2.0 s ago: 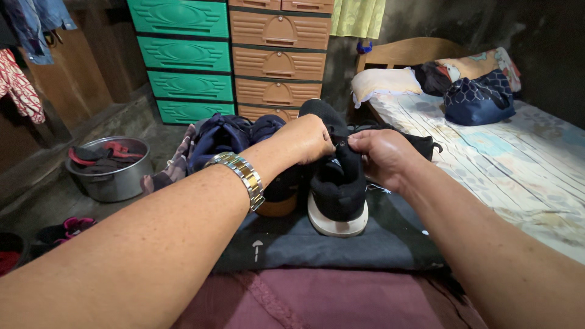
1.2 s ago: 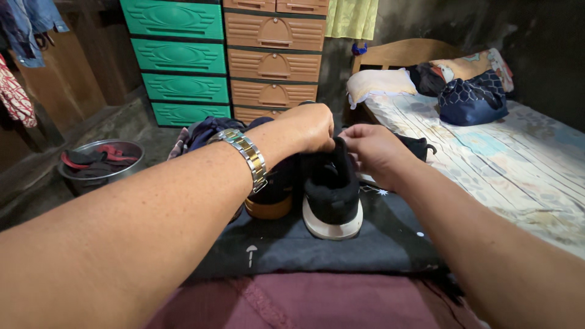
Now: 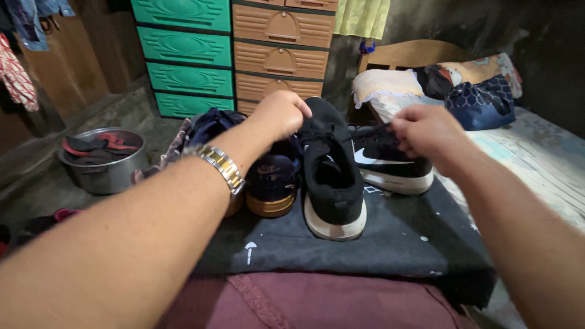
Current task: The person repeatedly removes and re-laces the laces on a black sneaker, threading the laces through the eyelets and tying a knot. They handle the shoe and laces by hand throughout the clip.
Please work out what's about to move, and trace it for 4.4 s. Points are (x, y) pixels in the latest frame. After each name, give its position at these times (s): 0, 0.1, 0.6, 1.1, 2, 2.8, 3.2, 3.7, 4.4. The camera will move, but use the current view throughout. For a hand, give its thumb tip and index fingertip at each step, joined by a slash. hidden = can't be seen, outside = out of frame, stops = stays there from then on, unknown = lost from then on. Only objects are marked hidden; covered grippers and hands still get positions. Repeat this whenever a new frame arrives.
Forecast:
black shoelace: (338, 134) (339, 131) (331, 130) (338, 133) (337, 109) (347, 105) (332, 124) (342, 102) (337, 115)
left hand: (296, 118)/(308, 116) (302, 129)/(308, 128) (311, 126)/(302, 130) (296, 132)/(292, 133) (353, 86)/(336, 99) (345, 96)/(333, 110) (330, 95)/(321, 111) (331, 88)/(321, 106) (337, 108)/(326, 123)
right hand: (394, 123)/(389, 129) (411, 124)/(410, 123) (352, 136)/(353, 139) (380, 141)/(380, 142) (345, 114)/(339, 100) (354, 109)/(342, 105) (372, 122)/(361, 94) (361, 110)/(353, 110) (342, 119)/(338, 115)

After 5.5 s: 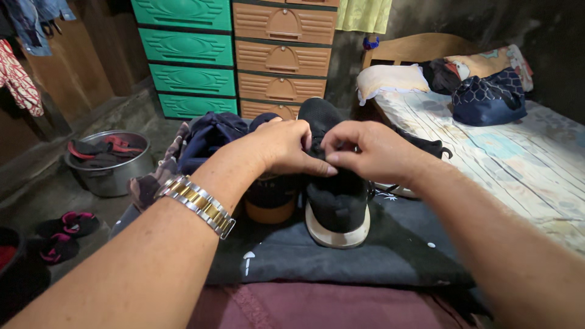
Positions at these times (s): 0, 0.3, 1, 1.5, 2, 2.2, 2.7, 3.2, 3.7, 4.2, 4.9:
black shoelace: (322, 154) (322, 151) (320, 150) (347, 137) (327, 148) (322, 149) (313, 149) (315, 152) (318, 143) (272, 100) (308, 133)
left hand: (329, 178)/(301, 152) (326, 175)/(314, 145) (317, 169)/(304, 149) (329, 175)/(303, 148) (318, 155)/(305, 153) (313, 152)/(305, 155) (306, 155)/(306, 150) (312, 152)/(307, 150) (310, 145)/(306, 141) (204, 29)/(208, 40) (288, 107)/(289, 116)
right hand: (333, 160)/(328, 152) (328, 158)/(327, 159) (331, 167)/(332, 161) (373, 110)/(377, 109) (330, 139)/(332, 142) (328, 156)/(330, 155) (322, 158)/(324, 157) (321, 154)/(324, 154) (321, 156)/(324, 155) (326, 166)/(332, 157) (330, 171)/(341, 144)

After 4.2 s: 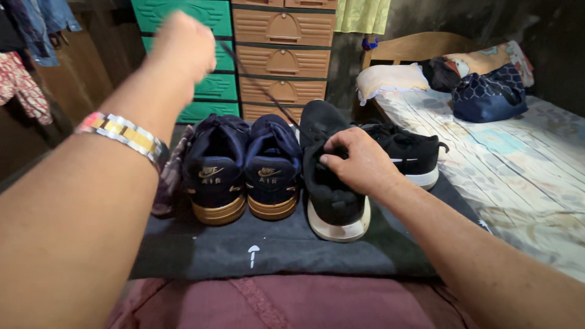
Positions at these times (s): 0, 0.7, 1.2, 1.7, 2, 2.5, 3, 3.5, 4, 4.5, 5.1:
black sneaker with white sole: (330, 174) (332, 174) (332, 173) (331, 172) (328, 172) (346, 175) (326, 168) (338, 160) (334, 168) stops
black shoelace: (270, 97) (306, 128) (323, 135) (323, 138) (320, 136) (334, 146) (329, 129) (330, 119) (329, 131) (329, 139) (325, 137)
left hand: (203, 29)/(207, 39) (286, 103)/(287, 112) (314, 134)/(307, 128) (273, 123)/(267, 124) (289, 146)/(287, 147) (327, 142)/(314, 147) (300, 101)/(304, 110) (294, 95)/(293, 104) (302, 103)/(301, 111) (318, 113)/(311, 124) (303, 102)/(301, 113)
right hand: (323, 160)/(329, 151) (328, 165)/(338, 138) (330, 160)/(341, 140) (363, 137)/(363, 134) (331, 168)/(349, 148) (342, 155)/(342, 148) (360, 105)/(362, 100) (370, 81)/(372, 83) (353, 114)/(348, 106) (356, 157)/(372, 134) (352, 157)/(363, 131)

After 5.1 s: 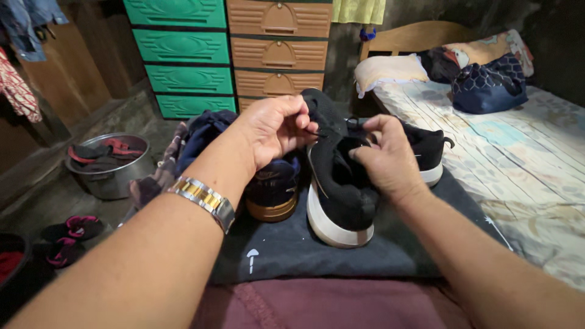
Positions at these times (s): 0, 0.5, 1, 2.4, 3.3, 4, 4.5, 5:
black sneaker with white sole: (336, 170) (331, 152) (329, 162) stops
black shoelace: (326, 133) (316, 127) (305, 124) (339, 77) (338, 68) (338, 47) (319, 94) (329, 125)
left hand: (303, 97)/(301, 109) (300, 100)/(297, 105) (255, 72)/(261, 81) (340, 57)/(344, 46) (346, 48)/(348, 41) (330, 40)/(332, 28) (273, 70)/(274, 59) (283, 85)/(292, 70)
right hand: (354, 154)/(365, 127) (360, 141)/(366, 117) (385, 91)/(381, 87) (358, 45)/(354, 58) (353, 39)/(352, 33) (426, 20)/(423, 22) (466, 87)/(459, 87) (397, 118)/(382, 105)

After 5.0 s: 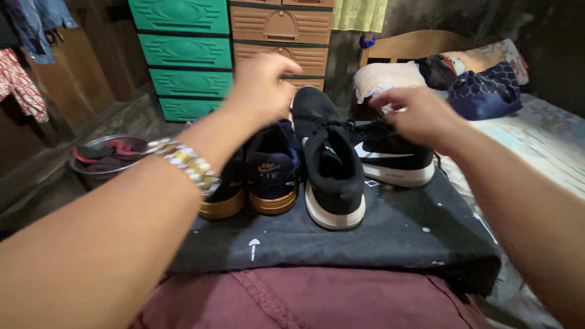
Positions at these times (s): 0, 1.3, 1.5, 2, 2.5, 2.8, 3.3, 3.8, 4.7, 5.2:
black shoelace: (327, 123) (329, 103) (328, 109) (328, 124) (326, 130) (327, 126) (345, 125) (374, 140) (397, 116) (312, 83)
left hand: (283, 85)/(292, 70) (302, 103)/(300, 97) (295, 111)/(293, 106) (281, 123)/(278, 117) (274, 134)/(271, 126) (290, 112)/(292, 106) (319, 128)/(321, 123) (315, 130)/(312, 129) (377, 126)/(364, 138) outside
right hand: (392, 117)/(379, 105) (361, 104)/(360, 101) (367, 104)/(366, 99) (379, 120)/(377, 116) (380, 135)/(377, 130) (381, 130)/(379, 128) (384, 137)/(384, 136) (452, 162)/(453, 162) (542, 147)/(540, 137) (405, 144)/(396, 137)

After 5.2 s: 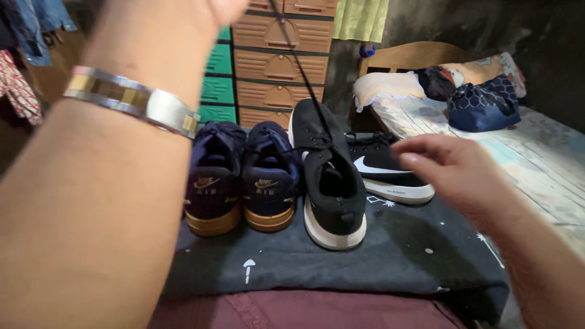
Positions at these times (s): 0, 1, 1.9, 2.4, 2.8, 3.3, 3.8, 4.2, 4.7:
black shoelace: (312, 96) (343, 144) (347, 143) (346, 142) (350, 140) (338, 137) (348, 142) (364, 137) (331, 144)
left hand: outside (335, 143)/(330, 143) (339, 142)/(338, 148) (338, 147)/(335, 150) (344, 143)/(339, 137) (294, 133)/(295, 129) (297, 131)/(290, 129) (296, 130)/(288, 130) (309, 152)/(300, 150)
right hand: (406, 160)/(397, 152) (346, 152)/(342, 148) (350, 150)/(345, 148) (348, 150)/(341, 152) (361, 144)/(355, 147) (445, 127)/(446, 108) (371, 142)/(367, 140) (411, 137)/(407, 138) (377, 147)/(370, 132)

